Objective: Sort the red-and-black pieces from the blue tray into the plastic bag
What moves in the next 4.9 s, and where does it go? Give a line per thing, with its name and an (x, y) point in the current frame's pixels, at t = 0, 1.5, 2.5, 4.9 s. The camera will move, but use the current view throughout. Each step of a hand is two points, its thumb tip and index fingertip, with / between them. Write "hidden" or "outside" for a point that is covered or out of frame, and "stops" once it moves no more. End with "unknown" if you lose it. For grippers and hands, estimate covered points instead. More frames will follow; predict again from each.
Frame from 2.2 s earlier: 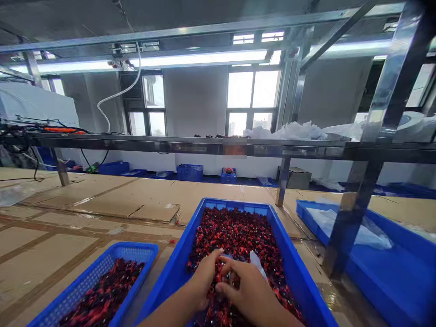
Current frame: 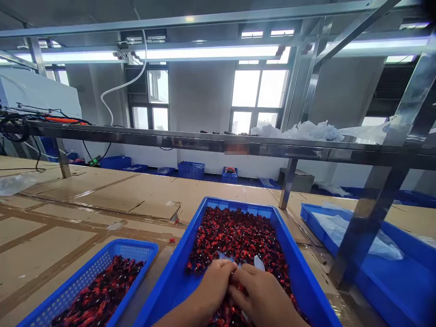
left hand: (237, 264)/(238, 277) (230, 245)/(242, 278) (233, 247)/(242, 278) unknown
right hand: (234, 287)/(228, 285) (233, 279)/(223, 272) (252, 246)/(254, 268) (219, 277)/(215, 261)

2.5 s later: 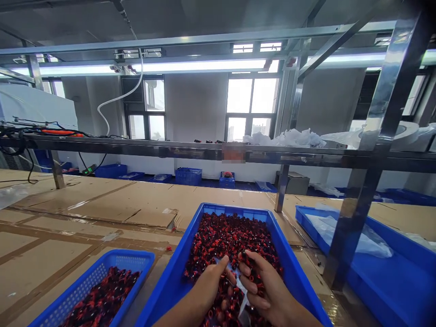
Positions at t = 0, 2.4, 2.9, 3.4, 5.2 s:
handful of red-and-black pieces: (223, 286) hidden (210, 271) (214, 272) (213, 274)
right hand: (245, 250)/(246, 271) (214, 282)/(210, 267) (210, 291)/(208, 289) (220, 265)/(222, 264) (217, 286)/(216, 284)

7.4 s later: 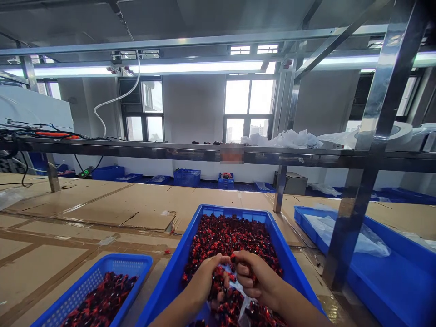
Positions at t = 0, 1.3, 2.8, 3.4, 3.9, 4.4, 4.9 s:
handful of red-and-black pieces: (217, 282) (221, 286) (209, 276) (209, 277) (213, 283) (218, 283) (219, 285)
left hand: (222, 252)/(231, 259) (229, 253)/(234, 277) (222, 266)/(223, 248) (223, 266)/(227, 246) (220, 255)/(228, 269) (219, 248)/(229, 267) (218, 247)/(225, 273)
right hand: (236, 251)/(244, 268) (229, 268)/(225, 266) (228, 272)/(226, 270) (229, 275)/(221, 266) (232, 264)/(229, 274) (222, 291)/(215, 286) (227, 286)/(215, 275)

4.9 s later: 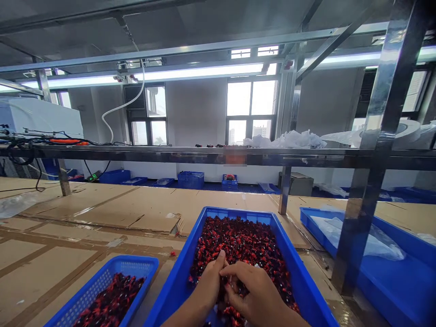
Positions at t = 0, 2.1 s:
left hand: (222, 249)/(230, 275) (230, 260)/(235, 284)
right hand: (231, 287)/(220, 276) (224, 269)/(227, 291)

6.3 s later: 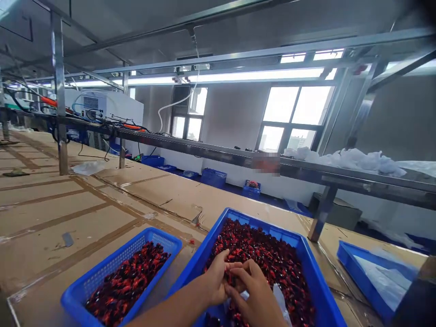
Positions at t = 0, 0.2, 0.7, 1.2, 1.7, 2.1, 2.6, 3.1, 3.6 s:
handful of red-and-black pieces: hidden (231, 274) (237, 267) (238, 263) (237, 263) (240, 268) (241, 268) stops
small red-and-black piece: hidden hidden hidden hidden hidden (249, 263) (254, 264) (268, 264) hidden
right hand: (233, 289)/(229, 276) (241, 281)/(235, 271) (256, 263)/(251, 254) (256, 266)/(253, 257) (263, 260)/(259, 262) (255, 262)/(254, 275) (262, 260)/(262, 270) (270, 260)/(270, 269) (245, 283)/(243, 269)

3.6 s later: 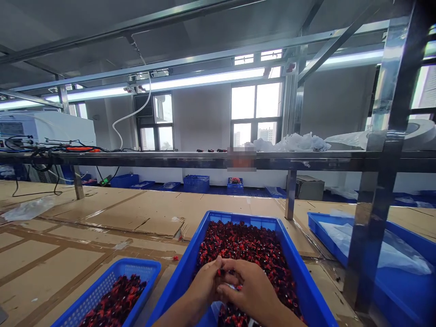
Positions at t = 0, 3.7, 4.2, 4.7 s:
left hand: (224, 254)/(234, 267) (225, 261)/(228, 278) stops

